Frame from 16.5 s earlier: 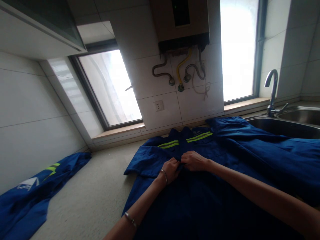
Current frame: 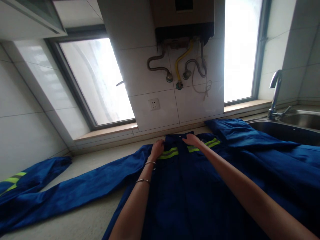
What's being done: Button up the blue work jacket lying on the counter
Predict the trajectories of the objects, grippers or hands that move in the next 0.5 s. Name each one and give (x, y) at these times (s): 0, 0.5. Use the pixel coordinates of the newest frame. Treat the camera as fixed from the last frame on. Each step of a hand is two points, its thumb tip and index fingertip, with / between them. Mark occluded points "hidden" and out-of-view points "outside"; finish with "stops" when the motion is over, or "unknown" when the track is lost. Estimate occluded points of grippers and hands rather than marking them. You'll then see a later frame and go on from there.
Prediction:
left hand: (163, 145)/(165, 140) (169, 148)/(165, 145)

